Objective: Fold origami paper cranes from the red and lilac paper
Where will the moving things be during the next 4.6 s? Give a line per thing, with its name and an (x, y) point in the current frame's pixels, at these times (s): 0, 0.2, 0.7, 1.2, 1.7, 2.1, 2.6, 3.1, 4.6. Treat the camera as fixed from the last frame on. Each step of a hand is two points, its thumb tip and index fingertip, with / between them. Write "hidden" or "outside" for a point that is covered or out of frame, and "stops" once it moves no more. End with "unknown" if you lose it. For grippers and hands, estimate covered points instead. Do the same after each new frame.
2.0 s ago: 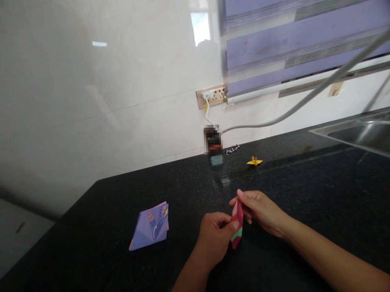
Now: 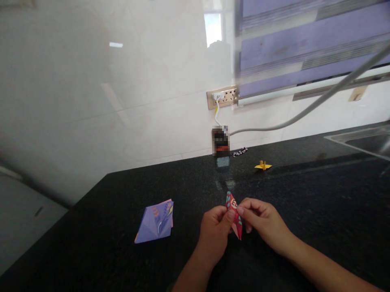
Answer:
red patterned origami paper: (235, 214) (235, 213) (234, 212) (236, 216) (236, 217) (237, 217) (233, 214) (234, 211) (236, 206)
left hand: (235, 211)/(239, 220) (237, 213)/(237, 216) (237, 213)/(239, 217) (238, 216)/(231, 209) (237, 216)/(235, 214) (229, 208)/(231, 206) (236, 215)/(240, 213) (237, 215)/(239, 210) (235, 210)/(238, 217)
right hand: (237, 208)/(239, 218) (238, 206)/(238, 215) (236, 209)/(238, 208) (241, 213)/(240, 214) (239, 216)/(240, 216) (242, 217)/(239, 218) (240, 213)/(234, 213) (237, 213)/(237, 215) (239, 206)/(241, 215)

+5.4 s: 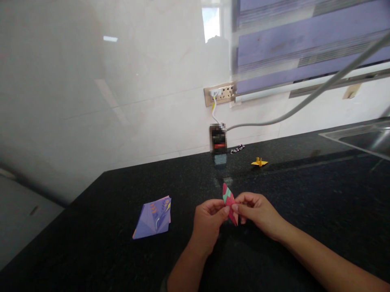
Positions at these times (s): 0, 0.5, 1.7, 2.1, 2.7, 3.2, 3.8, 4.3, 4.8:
red patterned origami paper: (230, 204) (232, 211) (230, 208) (231, 212) (233, 215) (234, 213) (230, 206) (230, 210) (232, 206)
left hand: (230, 206)/(230, 205) (231, 210)/(228, 206) (231, 208)/(231, 205) (231, 207)/(233, 210) (237, 214)/(239, 227) (237, 215)/(241, 227) (226, 202)/(233, 213) (227, 203)/(233, 219) (229, 206)/(233, 213)
right hand: (233, 208)/(232, 209) (233, 209)/(230, 206) (234, 208)/(233, 211) (233, 207)/(235, 214) (232, 207)/(235, 209) (234, 204)/(237, 214) (236, 200)/(236, 209) (234, 207)/(233, 208) (233, 205)/(233, 209)

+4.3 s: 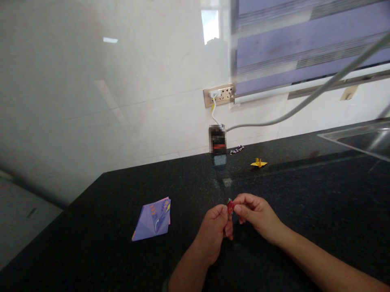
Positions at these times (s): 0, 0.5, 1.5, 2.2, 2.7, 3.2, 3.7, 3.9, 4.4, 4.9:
left hand: (227, 204)/(233, 221) (229, 207)/(233, 214) (225, 209)/(232, 210) (225, 210)/(232, 211) (227, 210)/(227, 201) (228, 209)/(231, 211) (230, 208)/(230, 213) (225, 204)/(226, 208) (237, 214)/(235, 219) (241, 218)/(237, 216)
right hand: (234, 208)/(233, 209) (233, 206)/(233, 210) (235, 212)/(226, 201) (235, 212)/(231, 211) (235, 209)/(229, 212) (232, 210)/(230, 207) (231, 208)/(233, 218) (228, 213)/(232, 219) (233, 203)/(234, 208) (232, 210)/(236, 219)

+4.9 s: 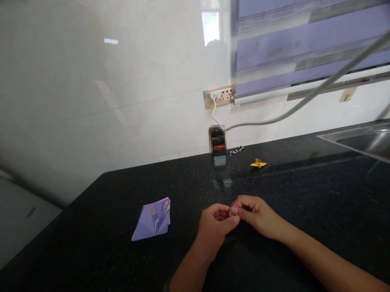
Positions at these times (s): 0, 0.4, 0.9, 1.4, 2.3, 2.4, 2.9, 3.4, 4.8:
red patterned origami paper: (234, 209) (235, 213) (228, 208) (228, 205) (229, 205) (229, 206) (231, 210) (229, 208) (230, 201)
left hand: (240, 218)/(236, 215) (235, 213)/(233, 215) (229, 206)/(229, 209) (231, 211)/(223, 207) (233, 210)/(233, 206) (233, 210)/(232, 207) (231, 213)/(232, 212) (229, 208)/(221, 204) (231, 209)/(232, 204)
right hand: (232, 209)/(235, 219) (231, 212)/(232, 211) (230, 210)/(231, 206) (231, 207)/(234, 207) (233, 208)/(233, 207) (233, 210)/(231, 209) (236, 213)/(237, 214) (236, 204)/(231, 200) (234, 206)/(233, 210)

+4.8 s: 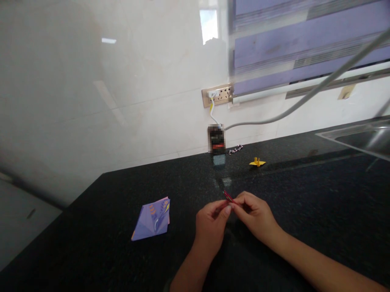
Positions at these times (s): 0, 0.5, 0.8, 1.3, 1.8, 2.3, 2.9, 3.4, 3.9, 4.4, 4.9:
red patterned origami paper: (229, 200) (223, 204) (226, 207) stops
left hand: (229, 208)/(231, 203) (226, 206)/(230, 208) (230, 213)/(233, 213) (228, 214)/(234, 215) (229, 214)/(234, 216) (231, 210)/(227, 205) (230, 211)/(227, 211) (225, 205)/(230, 207) (231, 209)/(231, 205) (230, 211)/(232, 213) (230, 208)/(230, 212)
right hand: (232, 205)/(232, 209) (232, 205)/(229, 204) (231, 207)/(231, 210) (229, 208)/(231, 210) (230, 209)/(232, 214) (230, 211)/(231, 210) (236, 214)/(235, 214) (236, 213)/(234, 215) (232, 210)/(230, 210) (232, 212)/(233, 215) (230, 209)/(232, 215)

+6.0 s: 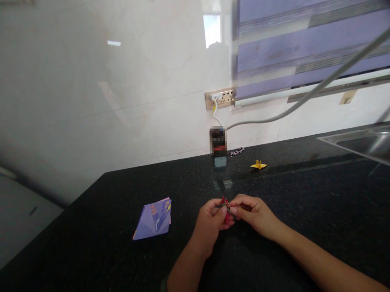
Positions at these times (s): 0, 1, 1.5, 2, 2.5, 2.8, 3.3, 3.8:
red patterned origami paper: (227, 211) (228, 220) (230, 222) (230, 225) (231, 226) (231, 226) (232, 220) (230, 223)
left hand: (228, 206)/(228, 204) (227, 206)/(234, 216) (228, 206)/(235, 218) (230, 208)/(233, 218) (230, 208)/(235, 218) (232, 211)/(235, 219) (230, 208)/(237, 216) (232, 209)/(231, 214)
right hand: (232, 210)/(229, 210) (235, 210)/(233, 213) (233, 210)/(233, 216) (236, 214)/(235, 217) (235, 215)/(232, 219) (234, 215)/(233, 219) (234, 209)/(235, 215) (235, 215)/(234, 214)

